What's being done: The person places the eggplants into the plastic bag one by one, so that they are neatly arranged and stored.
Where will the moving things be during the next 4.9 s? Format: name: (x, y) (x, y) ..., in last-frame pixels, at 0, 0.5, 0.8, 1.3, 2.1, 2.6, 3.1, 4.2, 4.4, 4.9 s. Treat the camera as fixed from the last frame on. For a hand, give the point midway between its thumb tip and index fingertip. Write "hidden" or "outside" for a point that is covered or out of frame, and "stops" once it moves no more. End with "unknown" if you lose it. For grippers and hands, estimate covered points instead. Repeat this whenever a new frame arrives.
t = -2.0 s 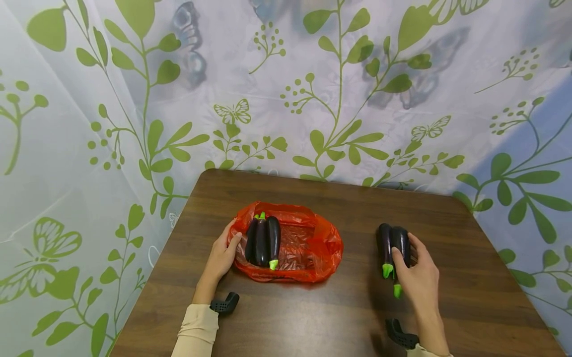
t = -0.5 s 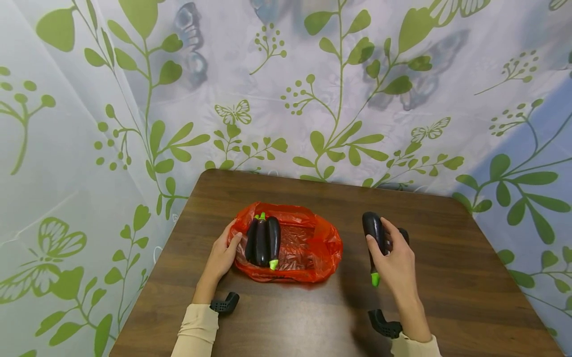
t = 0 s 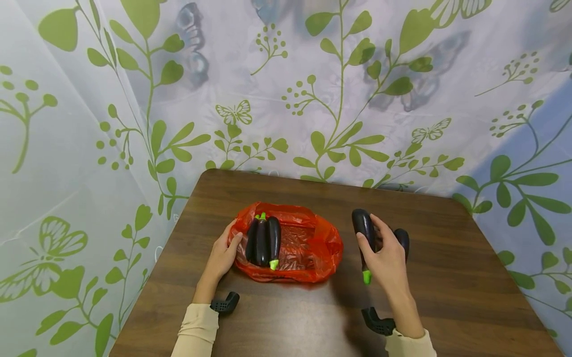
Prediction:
dark purple eggplant with green stem: (365, 239) (355, 237) (347, 235) (337, 235) (319, 236) (306, 239) (295, 241) (288, 241) stops
right hand: (370, 226) (360, 222) (351, 222) (340, 221) (322, 222) (308, 224) (295, 228) (288, 228) stops

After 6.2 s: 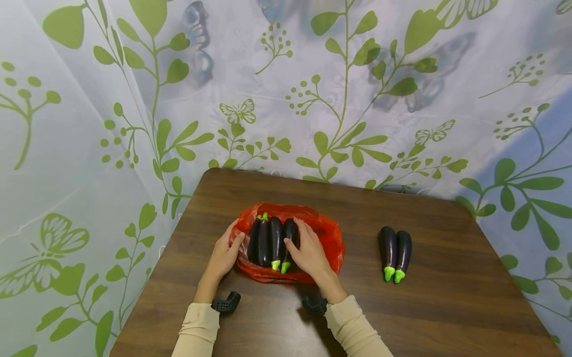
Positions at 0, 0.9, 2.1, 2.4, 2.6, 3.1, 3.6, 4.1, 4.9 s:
right hand: (293, 230) (313, 226) (353, 221) (365, 221) (370, 221) (383, 225) (394, 228) (398, 233) (393, 236)

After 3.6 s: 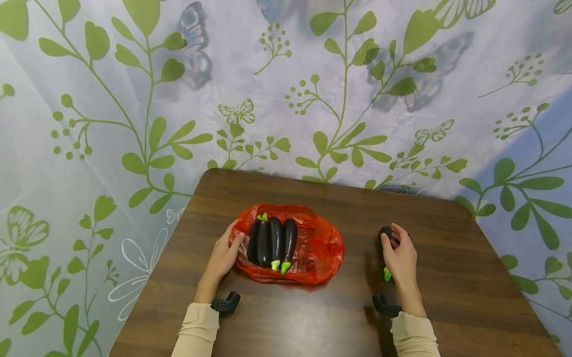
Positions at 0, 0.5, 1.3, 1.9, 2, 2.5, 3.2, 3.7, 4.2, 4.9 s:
dark purple eggplant with green stem: (387, 249) (386, 249) (382, 249) (378, 248) (378, 248) (378, 248) (377, 246) (377, 239) (374, 235) (362, 229)
right hand: (394, 229) (398, 234) (393, 236) (387, 238) (387, 238) (386, 238) (386, 235) (386, 228) (383, 224) (370, 218)

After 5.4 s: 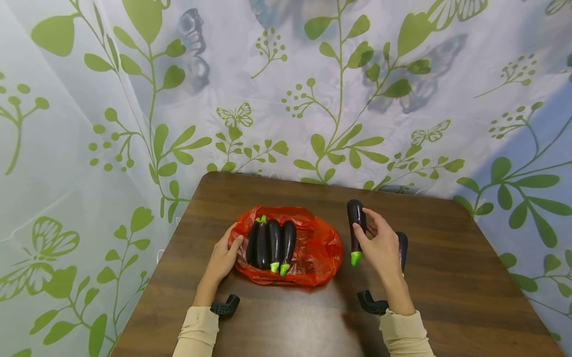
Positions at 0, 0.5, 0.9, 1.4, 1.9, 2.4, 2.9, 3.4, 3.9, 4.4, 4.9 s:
dark purple eggplant with green stem: (357, 228) (353, 228) (345, 228) (330, 230) (314, 233) (300, 238) (287, 245) (292, 244) (299, 242) stops
right hand: (364, 218) (361, 216) (352, 217) (336, 218) (319, 222) (302, 228) (290, 234) (296, 232) (303, 230) (307, 232) (307, 234)

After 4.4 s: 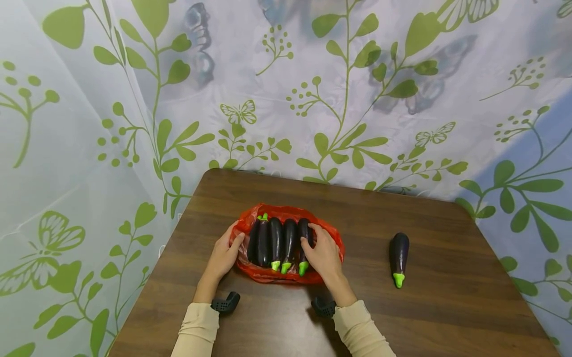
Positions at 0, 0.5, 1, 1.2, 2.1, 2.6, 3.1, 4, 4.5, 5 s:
dark purple eggplant with green stem: (399, 257) (399, 257) (399, 257) (399, 257) (399, 257) (399, 255) (399, 254) (396, 251) (391, 242) (385, 233)
right hand: (309, 231) (309, 234) (310, 232) (314, 229) (369, 227) (387, 234) (402, 238) (405, 242) (400, 232) (394, 224)

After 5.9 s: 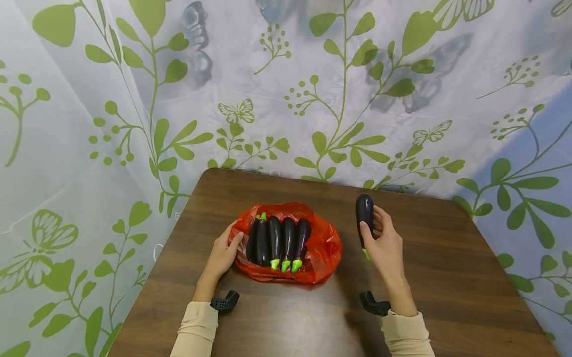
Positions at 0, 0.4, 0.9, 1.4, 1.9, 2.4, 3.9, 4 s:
dark purple eggplant with green stem: (365, 223) (352, 221) (332, 224) (316, 227) (302, 232) (286, 239) (314, 242) (315, 241)
right hand: (373, 215) (360, 214) (339, 216) (323, 220) (306, 225) (290, 235) (319, 232) (319, 232)

